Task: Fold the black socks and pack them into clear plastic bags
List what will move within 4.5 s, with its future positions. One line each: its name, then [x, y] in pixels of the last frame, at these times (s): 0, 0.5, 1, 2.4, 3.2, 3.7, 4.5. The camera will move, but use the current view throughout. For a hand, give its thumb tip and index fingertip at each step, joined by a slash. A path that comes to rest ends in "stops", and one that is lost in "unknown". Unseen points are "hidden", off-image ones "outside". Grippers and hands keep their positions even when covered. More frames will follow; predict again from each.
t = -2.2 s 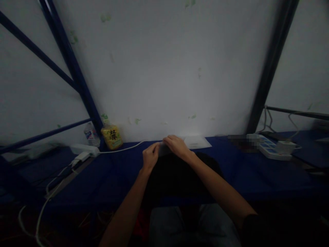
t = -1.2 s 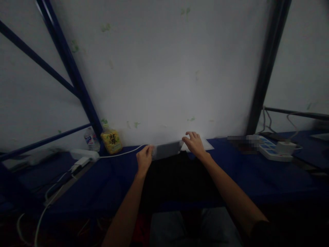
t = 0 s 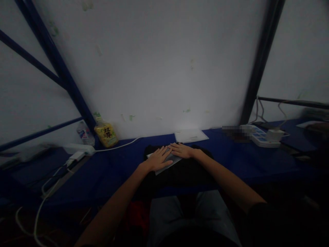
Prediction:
clear plastic bag with black socks: [167, 161] [166, 150] [159, 138] stops
black socks: hidden hidden [173, 165] [170, 171] [163, 173] [166, 171] [165, 169]
left hand: [172, 164]/[172, 150] [167, 155]/[173, 148] [163, 142]/[164, 136] [147, 183]/[152, 182] [145, 178]/[149, 178] [145, 176]/[149, 173] [148, 175]/[151, 170]
right hand: [173, 154]/[168, 151] [188, 134]/[184, 137] [180, 145]/[179, 142] [200, 165]/[196, 162] [171, 160]/[172, 163] [199, 164]/[184, 166] [179, 160]/[173, 163]

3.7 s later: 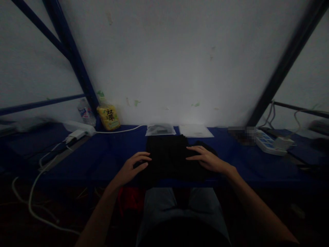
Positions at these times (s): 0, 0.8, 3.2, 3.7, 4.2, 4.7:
clear plastic bag: hidden hidden [195, 138] [183, 139] [179, 140] [184, 140]
black socks: [168, 161] [167, 159] [204, 113] [190, 135] [191, 142] [196, 145]
left hand: [147, 163]/[151, 161] [151, 162]/[153, 158] [192, 146]/[198, 146] [191, 149]/[200, 149] [191, 151]/[196, 146] [193, 154]/[198, 140]
right hand: [203, 160]/[188, 159] [183, 152]/[177, 155] [210, 116]/[210, 113] [199, 138]/[194, 132] [202, 144]/[195, 139] [203, 153]/[197, 152]

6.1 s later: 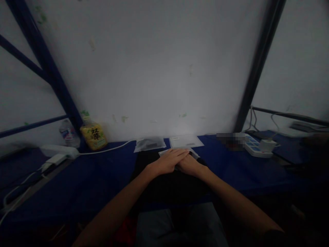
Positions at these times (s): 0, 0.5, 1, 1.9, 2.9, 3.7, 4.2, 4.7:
clear plastic bag: [179, 154] [179, 154] [179, 154] [178, 157] [173, 155] [173, 165] [172, 167] [172, 158]
black socks: hidden hidden hidden hidden [174, 158] [173, 165] [172, 166] [173, 158]
left hand: [175, 162]/[192, 154] [172, 162]/[190, 153] [172, 162]/[189, 153] [163, 165]/[164, 164] [156, 160]/[158, 159] [173, 159]/[170, 150] [175, 166]/[172, 153] [171, 166]/[180, 159]
right hand: [176, 163]/[169, 156] [177, 165]/[172, 161] [180, 162]/[173, 159] [168, 171]/[164, 164] [188, 155]/[185, 152] [173, 159]/[172, 150] [174, 161]/[172, 152] [185, 147]/[180, 145]

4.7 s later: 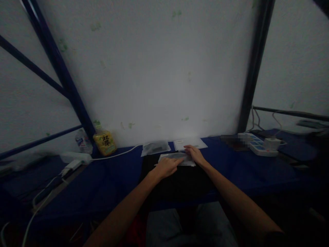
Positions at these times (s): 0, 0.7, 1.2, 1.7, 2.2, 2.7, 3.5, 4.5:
clear plastic bag: [176, 159] [155, 144] stops
black socks: [177, 159] [156, 143] stops
black socks: hidden [169, 171] [165, 172] [162, 165] [166, 184] [165, 183] [164, 181] [162, 180]
left hand: [176, 167]/[184, 160] [160, 154]/[160, 146] [151, 160]/[151, 156] [147, 153]/[146, 152] [149, 200]/[149, 199] [145, 195]/[148, 193] [146, 193]/[149, 190] [148, 181]/[150, 173]
right hand: [189, 149]/[184, 147] [183, 161]/[179, 159] [178, 155]/[177, 151] [179, 148]/[176, 147] [189, 192]/[184, 191] [204, 160]/[208, 164] [190, 170]/[175, 172] [178, 181]/[173, 185]

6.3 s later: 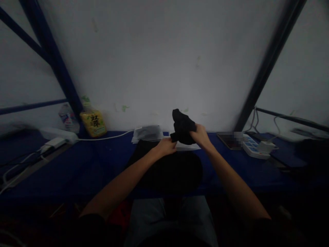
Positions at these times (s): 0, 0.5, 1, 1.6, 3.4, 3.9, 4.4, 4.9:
clear plastic bag: [185, 145] [173, 146] [173, 144] [173, 142] [176, 146] [176, 146] [175, 145] [174, 141]
black socks: [183, 128] [177, 137] [173, 155] [178, 154] hidden hidden hidden hidden
left hand: [175, 148]/[176, 147] [174, 154]/[181, 152] unknown
right hand: [187, 131]/[185, 131] [187, 145]/[182, 135] [186, 158]/[175, 151] [180, 150]/[177, 145] [171, 152]/[168, 146] unknown

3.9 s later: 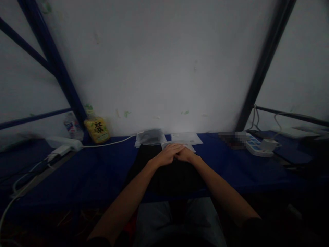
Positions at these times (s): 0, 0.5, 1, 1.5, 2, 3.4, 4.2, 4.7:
clear plastic bag: [179, 148] [179, 147] [177, 144] [178, 141] [179, 140] [174, 140] [175, 140] [174, 143]

